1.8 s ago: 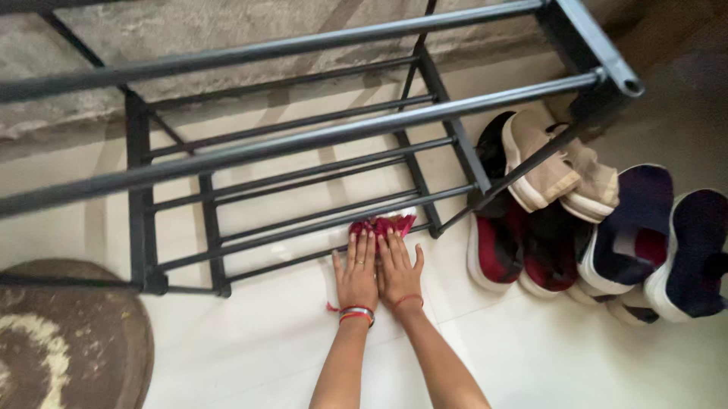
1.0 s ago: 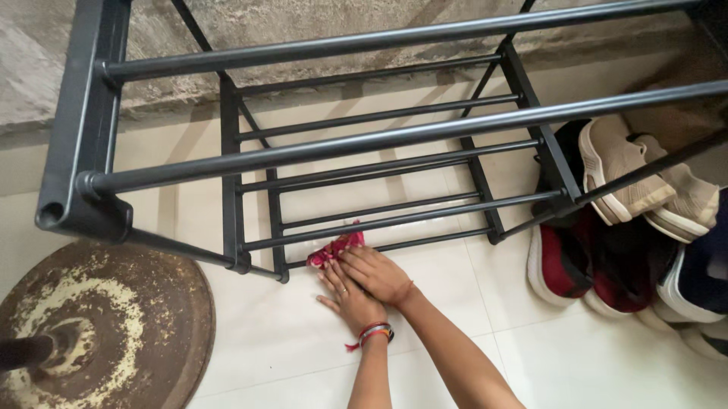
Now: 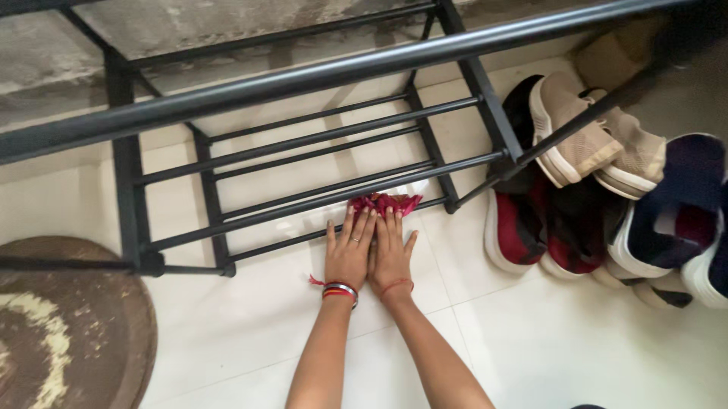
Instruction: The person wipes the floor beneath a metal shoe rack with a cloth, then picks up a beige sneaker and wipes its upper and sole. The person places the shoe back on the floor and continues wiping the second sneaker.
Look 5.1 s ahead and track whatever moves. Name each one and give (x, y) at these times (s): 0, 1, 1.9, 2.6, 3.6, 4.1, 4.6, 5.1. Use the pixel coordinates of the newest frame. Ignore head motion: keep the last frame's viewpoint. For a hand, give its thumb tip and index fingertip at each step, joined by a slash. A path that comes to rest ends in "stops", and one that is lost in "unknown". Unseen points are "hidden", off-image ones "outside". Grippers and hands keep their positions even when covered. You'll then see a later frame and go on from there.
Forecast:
red patterned cloth: (384, 206) (350, 208) (353, 210) (315, 188) (326, 181) (422, 155) (357, 173) (273, 190)
left hand: (367, 242)/(372, 213) (350, 262)/(342, 223) (348, 263)/(343, 224) (326, 234)/(320, 205) (319, 201)/(311, 177) (418, 182)/(411, 147) (344, 197)/(336, 169) (265, 212)/(249, 190)
right hand: (375, 245)/(380, 215) (358, 256)/(351, 225) (361, 249)/(352, 226) (337, 231)/(325, 208) (328, 219)/(323, 208) (425, 189)/(421, 179) (354, 203)/(345, 182) (271, 227)/(256, 204)

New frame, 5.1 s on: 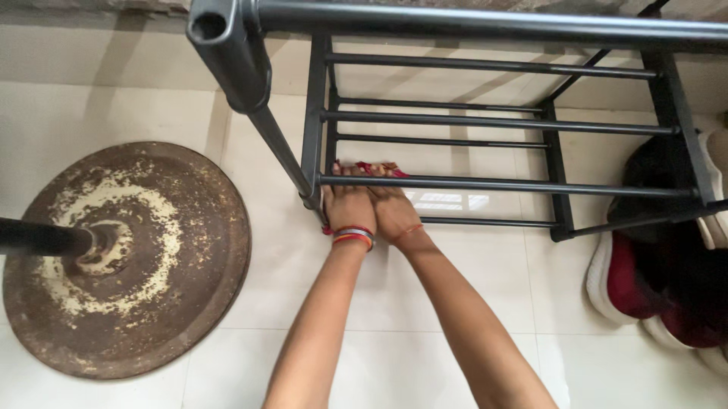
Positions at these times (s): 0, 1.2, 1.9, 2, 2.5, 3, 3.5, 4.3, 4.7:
red patterned cloth: (379, 170) (507, 182) (385, 173) (394, 173) (494, 180) (526, 181) (453, 175) (439, 179) (483, 189)
left hand: (362, 189)/(353, 165) (481, 200)/(482, 172) (368, 191)/(356, 166) (377, 194)/(366, 168) (473, 201)/(466, 173) (496, 201)/(495, 174) (425, 193)/(422, 165) (412, 196)/(408, 169) (456, 202)/(449, 179)
right hand: (369, 204)/(361, 179) (491, 206)/(489, 186) (379, 211)/(370, 184) (389, 211)/(381, 187) (482, 210)/(483, 181) (508, 210)/(512, 181) (437, 202)/(436, 171) (425, 208)/(422, 179) (465, 212)/(462, 186)

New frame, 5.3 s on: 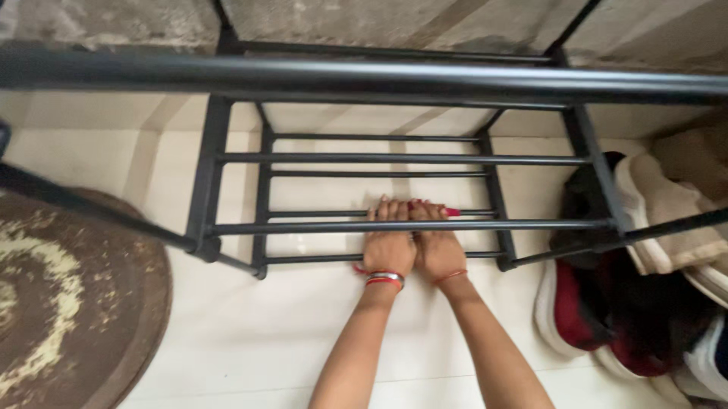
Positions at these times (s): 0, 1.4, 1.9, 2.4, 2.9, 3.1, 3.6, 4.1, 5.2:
red patterned cloth: (430, 209) (333, 158) (430, 157) (462, 165) (345, 156) (327, 154) (409, 161) (436, 186) (364, 140)
left hand: (409, 229)/(403, 199) (304, 186)/(295, 163) (409, 201)/(403, 169) (446, 191)/(441, 171) (328, 194)/(318, 166) (308, 190)/(297, 166) (396, 197)/(387, 171) (428, 199)/(424, 175) (359, 169)/(350, 146)
right hand: (413, 236)/(412, 202) (307, 190)/(299, 171) (410, 198)/(417, 167) (446, 202)/(453, 174) (330, 201)/(329, 172) (312, 200)/(305, 168) (398, 202)/(400, 171) (433, 198)/(439, 173) (356, 166)/(357, 153)

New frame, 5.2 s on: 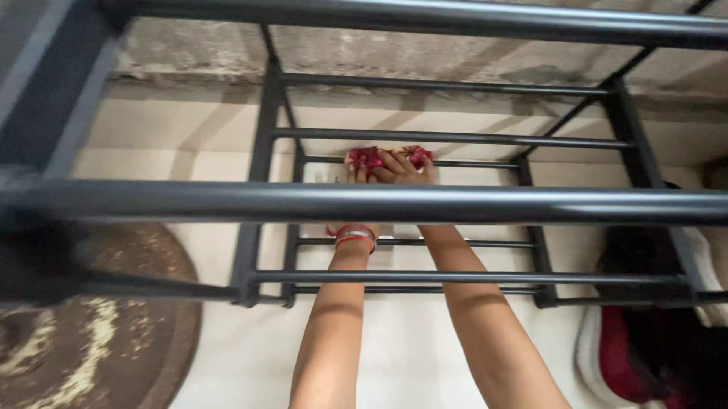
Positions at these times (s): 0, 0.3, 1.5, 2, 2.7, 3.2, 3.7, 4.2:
red patterned cloth: (387, 159) (467, 163) (320, 167) (274, 230) (260, 186) (284, 212) (329, 255) (525, 239)
left hand: (381, 189)/(371, 164) (448, 193)/(448, 167) (347, 213)/(317, 180) (323, 292)/(273, 251) (305, 192)/(306, 186) (341, 268)/(291, 239) (381, 312)/(356, 259) (497, 291)/(507, 251)
right hand: (378, 185)/(378, 172) (459, 189)/(458, 175) (318, 201)/(312, 181) (290, 289)/(278, 259) (285, 172)/(290, 168) (304, 252)/(286, 226) (359, 270)/(356, 256) (522, 254)/(532, 242)

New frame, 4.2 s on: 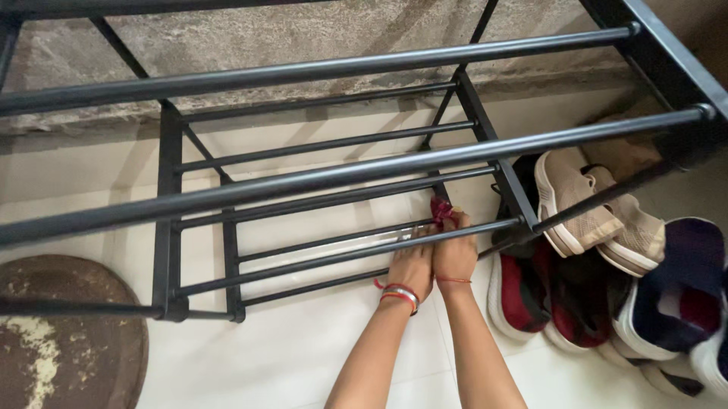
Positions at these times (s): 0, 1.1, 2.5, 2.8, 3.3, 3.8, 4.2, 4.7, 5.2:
red patterned cloth: (440, 215) (423, 231) (489, 249) (473, 256) (477, 262) (476, 261) (477, 263) (473, 264) (460, 289)
left hand: (428, 265)/(430, 228) (417, 271)/(409, 238) (488, 260)/(483, 250) (470, 268)/(469, 260) (469, 270)/(470, 258) (467, 268)/(470, 255) (466, 269)/(469, 255) (463, 271)/(465, 258) (446, 295)/(446, 283)
right hand: (438, 228)/(444, 216) (441, 244)/(434, 230) (492, 263)/(495, 251) (475, 271)/(480, 259) (469, 272)/(480, 265) (469, 272)/(481, 256) (467, 271)/(480, 258) (466, 276)/(477, 262) (451, 297)/(464, 288)

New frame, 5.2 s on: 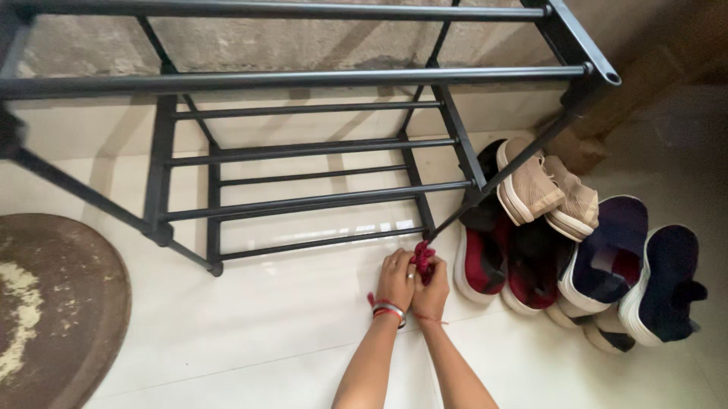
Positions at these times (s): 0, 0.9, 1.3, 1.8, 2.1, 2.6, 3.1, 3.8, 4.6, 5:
red patterned cloth: (423, 260) (179, 246) (193, 254) (224, 257) (298, 269) (479, 232) (511, 197) (454, 224) (379, 260) (355, 262)
beige sneaker: (527, 182) (527, 182) (527, 182) (527, 182) (527, 182) (527, 182) (527, 182) (515, 211) (352, 277) (345, 277)
left hand: (411, 266)/(411, 255) (163, 257)/(154, 254) (182, 263)/(179, 257) (220, 280)/(218, 280) (288, 279)/(288, 275) (460, 253)/(469, 226) (504, 232)/(514, 193) (498, 245)/(472, 221) (318, 268)/(318, 255) (341, 280)/(334, 275)
right hand: (415, 267)/(426, 259) (176, 262)/(178, 235) (188, 266)/(187, 249) (226, 275)/(221, 263) (298, 280)/(297, 265) (480, 237)/(488, 227) (522, 194)/(540, 182) (463, 269)/(483, 263) (382, 266)/(389, 256) (346, 284)/(348, 262)

